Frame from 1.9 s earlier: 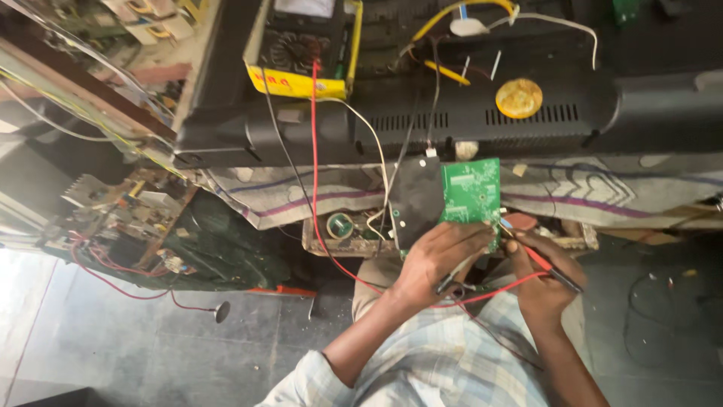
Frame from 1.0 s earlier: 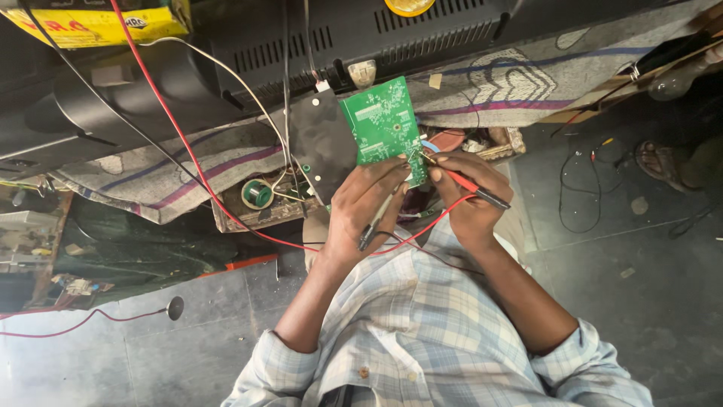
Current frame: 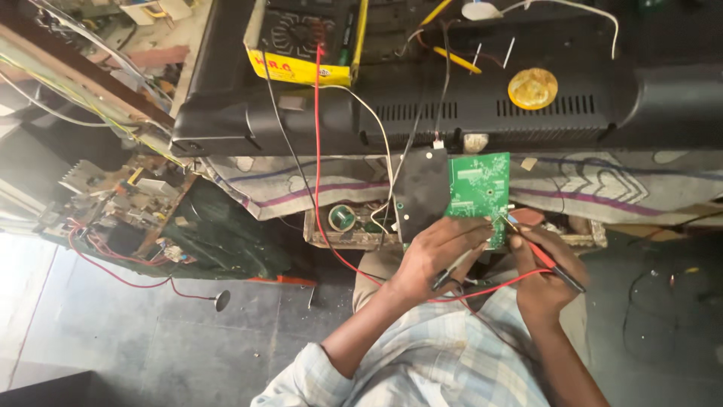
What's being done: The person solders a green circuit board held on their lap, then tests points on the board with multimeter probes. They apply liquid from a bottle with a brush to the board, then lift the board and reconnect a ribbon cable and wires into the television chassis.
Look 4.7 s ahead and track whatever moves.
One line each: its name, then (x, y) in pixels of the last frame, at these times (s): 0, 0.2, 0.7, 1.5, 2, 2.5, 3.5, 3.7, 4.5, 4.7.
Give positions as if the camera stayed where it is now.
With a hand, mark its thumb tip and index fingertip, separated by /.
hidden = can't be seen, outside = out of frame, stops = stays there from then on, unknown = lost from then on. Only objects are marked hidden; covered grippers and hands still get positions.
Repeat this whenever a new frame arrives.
red multimeter probe: (546, 259) (546, 257) (546, 256) (549, 262) (547, 265) (547, 257) (548, 261) (550, 271) (530, 333) (530, 333)
left hand: (479, 248)/(487, 231) (480, 246)/(488, 229) (480, 245)/(488, 229) (479, 251)/(488, 234) (480, 250)/(490, 235) (480, 247)/(487, 231) (480, 253)/(490, 237) (477, 259)/(489, 241) (439, 280)/(463, 256) (443, 260)/(462, 242)
right hand: (515, 237)/(525, 230) (516, 236)/(526, 227) (516, 234)/(525, 226) (519, 241)/(529, 233) (515, 244)/(525, 238) (516, 234)/(524, 228) (517, 236)/(526, 229) (519, 250)/(529, 244) (610, 260)/(578, 239) (601, 228)/(578, 210)

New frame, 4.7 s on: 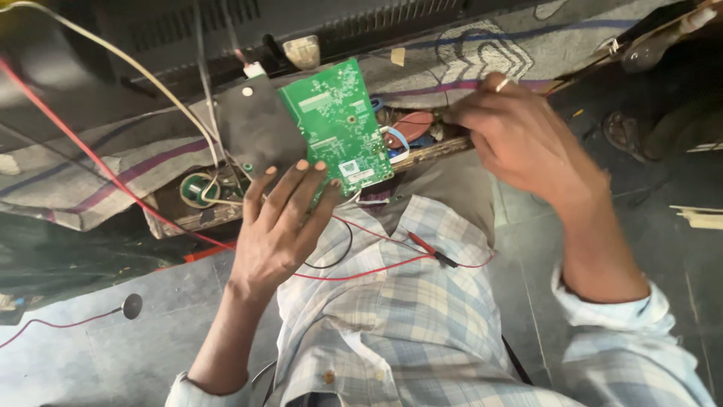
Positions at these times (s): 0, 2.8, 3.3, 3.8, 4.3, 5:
plastic bottle of orange liquid: hidden hidden hidden hidden (299, 282) (352, 293)
black bottle cap: hidden hidden hidden hidden (361, 266) (414, 284)
yellow toothbrush: hidden hidden hidden (465, 277) (445, 262) (423, 251)
right hand: (476, 126)/(451, 111) outside outside (461, 281)/(444, 293) (459, 258)/(451, 241) (407, 305)/(404, 265)

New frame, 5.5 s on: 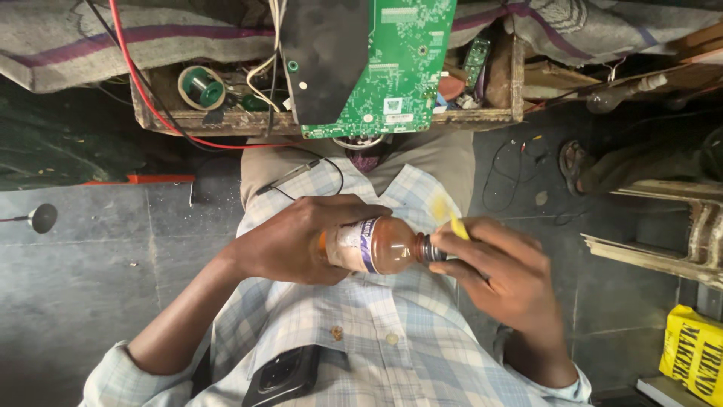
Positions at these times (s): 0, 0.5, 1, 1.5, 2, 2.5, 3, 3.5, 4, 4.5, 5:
plastic bottle of orange liquid: (373, 245) (370, 250) (386, 267) (358, 224) (362, 222) (368, 225) (362, 227) (363, 240) (361, 226) (368, 225) (361, 202)
black bottle cap: (436, 248) (418, 232) (401, 218) (376, 196) (349, 173) (363, 178) (377, 184) (390, 189) (433, 200) (415, 217) (410, 183)
yellow toothbrush: (458, 226) (497, 277) (443, 198) (483, 224) (436, 220) (467, 236) (449, 236) (469, 189) (466, 167) (435, 179) (433, 134)
left hand: (346, 278)/(388, 217) (341, 281)/(389, 229) (339, 289)/(402, 226) (318, 256)/(368, 183) (308, 245)/(359, 182) (322, 255)/(373, 186) (361, 270)/(379, 202) (367, 276)/(398, 191) (367, 262)/(394, 190) (372, 252)/(387, 195) (361, 233)/(372, 169)
right hand: (430, 266)/(438, 236) (447, 256)/(451, 241) (426, 251)/(432, 205) (509, 222)/(507, 215) (453, 223)/(440, 219) (476, 240)/(484, 236) (459, 234)/(471, 228) (462, 214)/(469, 204) (422, 215)/(441, 186) (412, 233)/(433, 190) (401, 211)/(414, 155)

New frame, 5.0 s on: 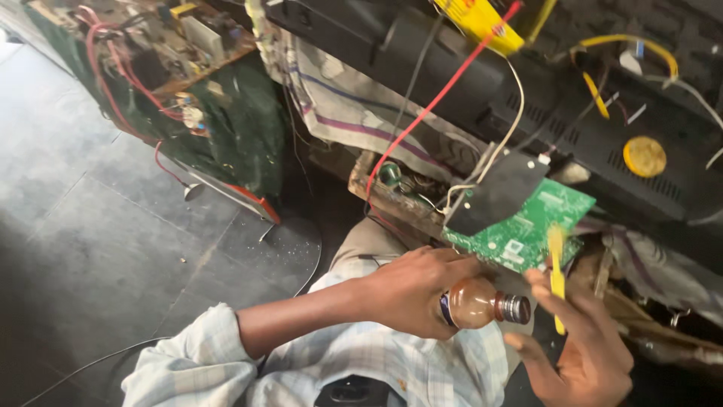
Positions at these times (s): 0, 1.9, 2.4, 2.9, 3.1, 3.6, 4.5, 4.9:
green circuit board: (520, 213) (520, 213) (520, 213) (520, 213) (520, 213) (505, 209) (517, 208) (512, 208)
plastic bottle of orange liquid: (469, 304) outside hidden hidden hidden hidden hidden hidden
yellow toothbrush: (557, 280) (559, 234) (557, 257) (635, 355) (574, 322) (564, 272) (548, 262) (585, 268)
left hand: (456, 328)/(490, 284) outside unknown
right hand: (504, 324)/(539, 287) (527, 231)/(525, 222) (542, 258)/(538, 246) (641, 368)/(646, 363) (586, 334)/(587, 330) (565, 274)/(590, 269) (560, 268)/(572, 268) (597, 271)/(604, 276)

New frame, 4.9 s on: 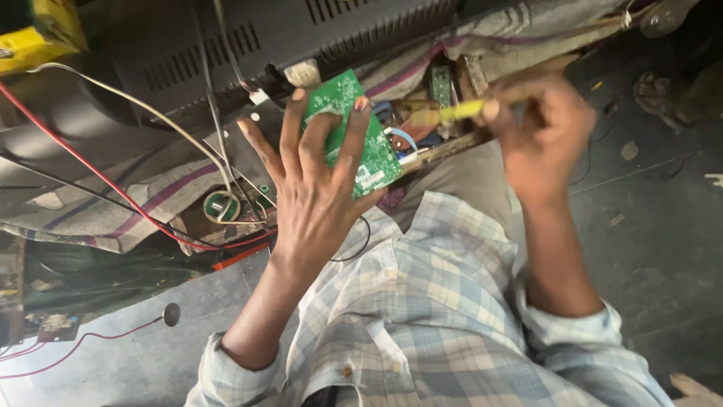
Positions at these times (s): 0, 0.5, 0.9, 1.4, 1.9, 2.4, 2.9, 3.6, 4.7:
yellow toothbrush: (461, 111) (424, 147) (407, 142) (444, 127) (415, 140) (402, 155) (422, 131) (418, 156) (444, 115)
left hand: (384, 193)/(364, 106) (383, 191)/(369, 118) (384, 191)/(370, 126) (384, 191)/(368, 130) (384, 189)/(368, 131) (384, 185)/(367, 131) (384, 187)/(365, 135) stops
right hand: (474, 102)/(486, 100) (451, 128)/(437, 120) (449, 139)/(433, 128) (470, 132)/(444, 117) (430, 141)/(424, 131) (439, 152)/(431, 144) (446, 142)/(434, 137) (436, 148)/(433, 143) (449, 133)/(447, 125)

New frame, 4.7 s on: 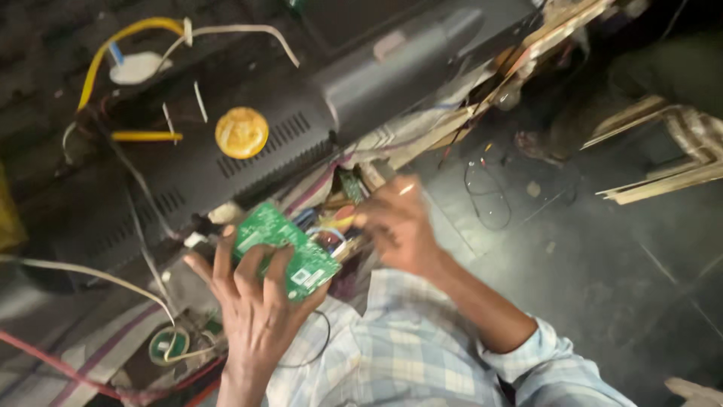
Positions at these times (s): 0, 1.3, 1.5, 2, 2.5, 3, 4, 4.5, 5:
green circuit board: (260, 266) (268, 262) (271, 266) (270, 302) (134, 358) (101, 320) (120, 340) (264, 304) (266, 262)
yellow toothbrush: (345, 220) (341, 232) (341, 230) (312, 278) (312, 278) (312, 278) (312, 245) (330, 399) (328, 316)
left hand: (323, 287)/(291, 249) (328, 288)/(296, 239) (335, 294)/(297, 238) (345, 342)/(258, 248) outside/(77, 250) outside/(50, 254) outside/(93, 250) (339, 347)/(269, 267) (330, 295)/(311, 235)
right hand: (362, 227)/(357, 222) (363, 225)/(359, 220) (362, 227)/(353, 217) (360, 268)/(350, 261) (348, 224)/(331, 217) (353, 220)/(341, 218) (358, 195)/(345, 192) (403, 273)/(387, 256) (386, 241)/(389, 227)

